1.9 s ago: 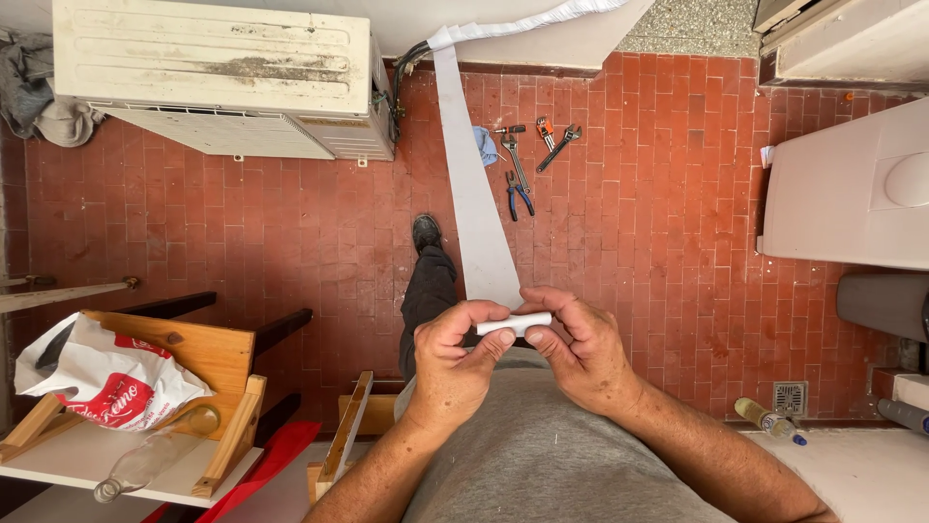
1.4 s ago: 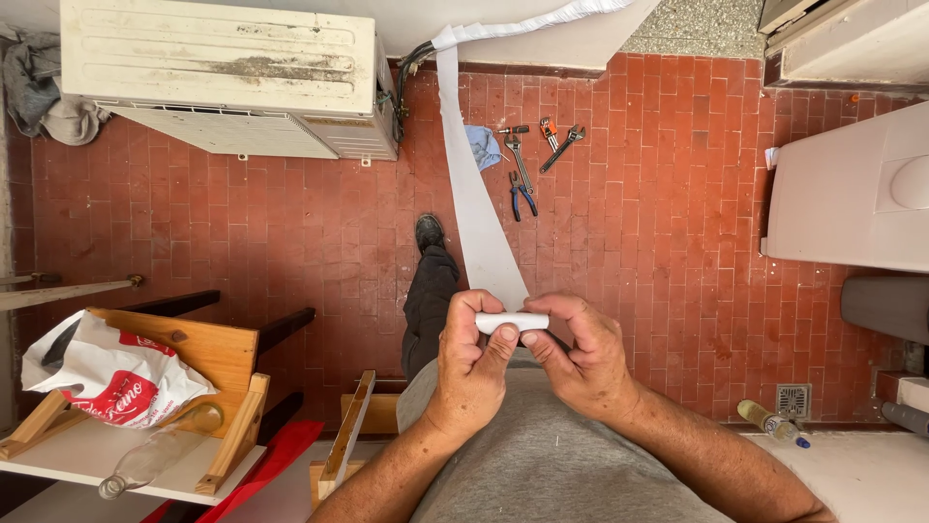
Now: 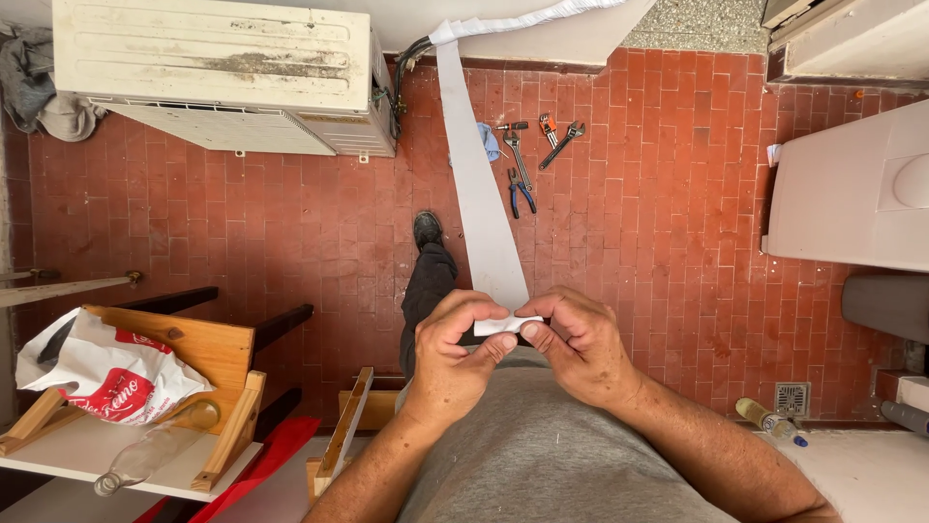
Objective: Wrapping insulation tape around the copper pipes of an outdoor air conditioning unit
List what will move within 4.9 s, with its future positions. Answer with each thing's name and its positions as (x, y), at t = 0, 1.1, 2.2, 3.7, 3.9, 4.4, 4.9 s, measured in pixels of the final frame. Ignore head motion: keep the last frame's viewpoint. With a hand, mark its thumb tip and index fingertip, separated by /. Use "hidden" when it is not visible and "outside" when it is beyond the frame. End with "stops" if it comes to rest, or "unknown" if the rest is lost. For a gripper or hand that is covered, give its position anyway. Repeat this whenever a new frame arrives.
white insulation tape roll: (508, 325) (496, 305) (466, 294) (489, 326) (488, 320) (489, 309) (488, 303)
left hand: (518, 329)/(505, 313) (498, 303)/(496, 299) (478, 299)/(474, 281) (486, 325)/(485, 317) (485, 319)/(484, 314) (487, 305)/(486, 302) (489, 299)/(486, 298)
right hand: (522, 322)/(518, 315) (501, 312)/(505, 292) (477, 288)/(477, 280) (493, 314)/(493, 312) (489, 312)/(494, 314) (490, 304)/(491, 306) (491, 295)/(491, 298)

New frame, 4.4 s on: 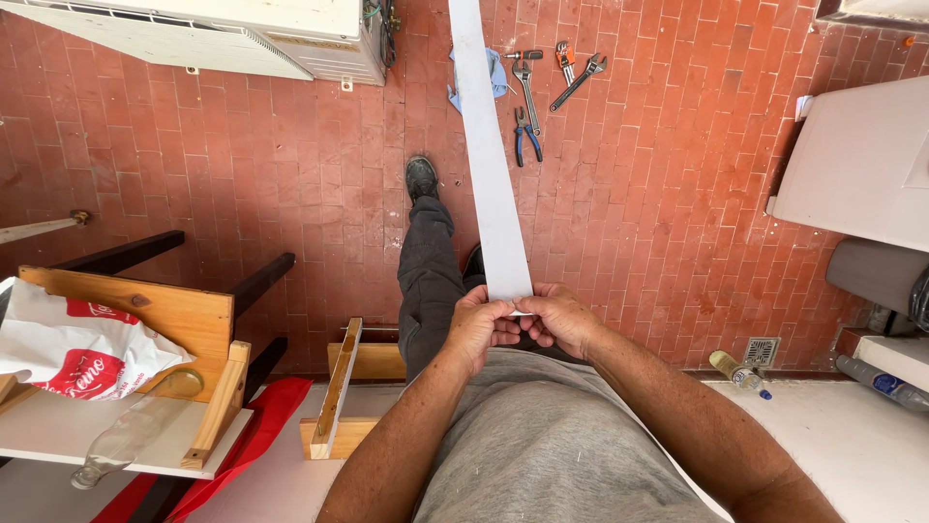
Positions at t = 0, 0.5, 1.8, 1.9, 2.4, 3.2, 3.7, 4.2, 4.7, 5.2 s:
white insulation tape roll: (512, 308) (510, 299) (509, 279) (509, 278) (507, 268) (504, 255) (498, 246) (495, 241) (491, 232) (486, 219)
left hand: (512, 305)/(509, 298) (513, 296)/(508, 293) (507, 275)/(506, 274) (508, 272)/(505, 271) (506, 264)/(504, 261) (503, 253)/(502, 251) (495, 245)/(496, 243) (494, 235)/(493, 233) (487, 228)/(489, 230) (485, 213)/(483, 214)
right hand: (514, 303)/(514, 303) (515, 292)/(512, 291) (515, 272)/(515, 278) (516, 266)/(518, 279) (511, 258)/(512, 266) (505, 238)/(506, 251) (496, 237)/(500, 237) (497, 231)/(498, 234) (492, 215)/(494, 225) (490, 205)/(492, 216)

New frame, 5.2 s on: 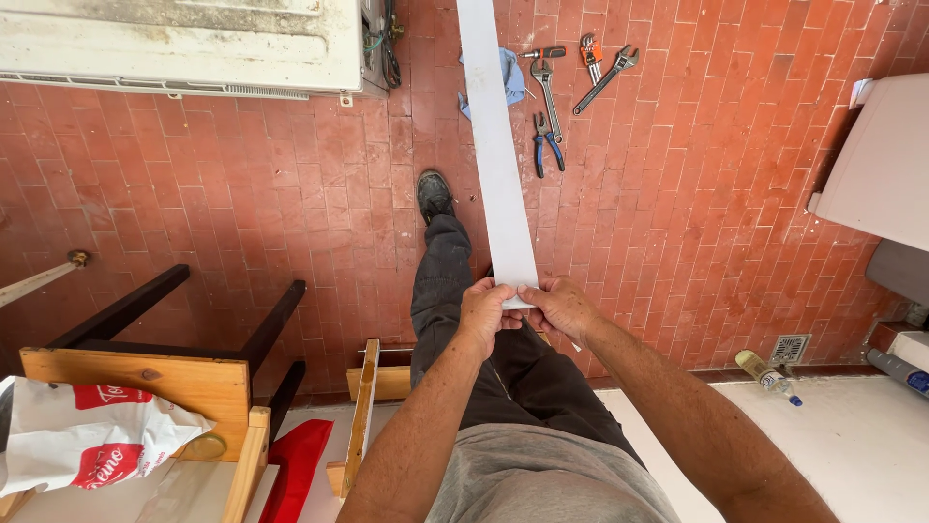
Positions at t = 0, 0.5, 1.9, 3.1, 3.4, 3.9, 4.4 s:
white insulation tape roll: (517, 301) (519, 292) (512, 264) (508, 236) (511, 231) (513, 220) (513, 209)
left hand: (515, 290)/(513, 289) (514, 285)/(514, 280) (510, 258)/(509, 256) (503, 233)/(503, 232) (512, 224)/(509, 222) (510, 218)/(508, 212) (509, 204)/(506, 203)
right hand: (522, 289)/(523, 299) (521, 279)/(523, 283) (513, 248)/(515, 260) (512, 232)/(515, 231) (515, 220)/(517, 232) (518, 212)/(519, 221) (518, 200)/(517, 207)

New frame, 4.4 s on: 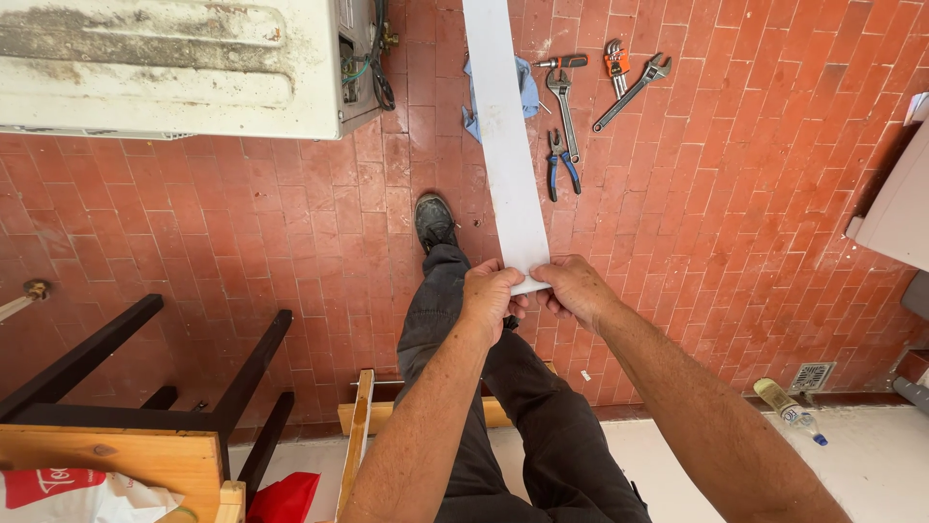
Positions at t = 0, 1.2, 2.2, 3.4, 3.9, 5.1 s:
white insulation tape roll: (528, 283) (502, 249) (513, 232) (511, 202) (504, 201) (499, 172)
left hand: (523, 277)/(520, 274) (494, 249)/(495, 248) (503, 227)/(506, 227) (495, 202)/(499, 205) (493, 198)/(495, 195) (493, 172)/(496, 170)
right hand: (535, 274)/(533, 280) (493, 258)/(496, 250) (517, 228)/(519, 234) (508, 206)/(502, 199) (508, 194)/(506, 198) (502, 164)/(504, 176)

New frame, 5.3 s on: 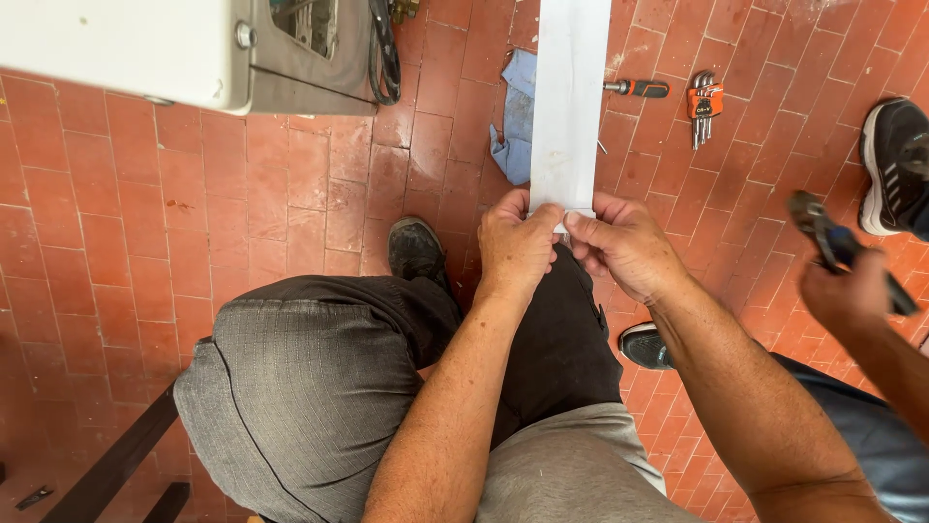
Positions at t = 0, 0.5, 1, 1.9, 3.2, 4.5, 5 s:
white insulation tape roll: (563, 218) (566, 195) (573, 171) (579, 138) (588, 69) (562, 39) (499, 50)
left hand: (553, 215)/(557, 214) (559, 187)/(561, 193) (569, 161)/(571, 162) (569, 135)/(569, 138) (572, 63)/(573, 70) (562, 24)/(557, 35) (504, 20)/(490, 35)
right hand: (567, 214)/(564, 220) (570, 185)/(566, 192) (577, 161)/(579, 184) (581, 127)/(580, 136) (582, 55)/(588, 66) (573, 28)/(575, 44) (539, 48)/(537, 49)

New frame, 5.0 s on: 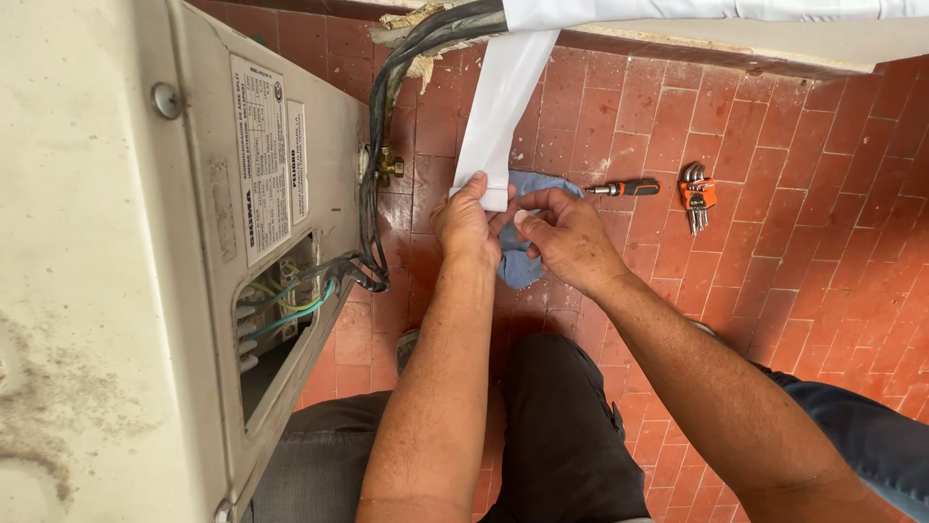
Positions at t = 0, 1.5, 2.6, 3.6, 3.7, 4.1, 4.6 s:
white insulation tape roll: (483, 196) (478, 173) (478, 256) (502, 220) (500, 220) (501, 185) (502, 146)
left hand: (485, 174)/(473, 181) (478, 152)/(468, 159) (474, 217)/(467, 227) (494, 201)/(497, 193) (488, 199)/(490, 191) (495, 176)/(495, 170) (485, 134)/(496, 134)
right hand: (519, 216)/(518, 208) (493, 53)/(513, 74) (496, 282)/(470, 274) (513, 238)/(507, 213) (509, 238)/(505, 211) (518, 195)/(512, 180) (517, 145)/(521, 153)

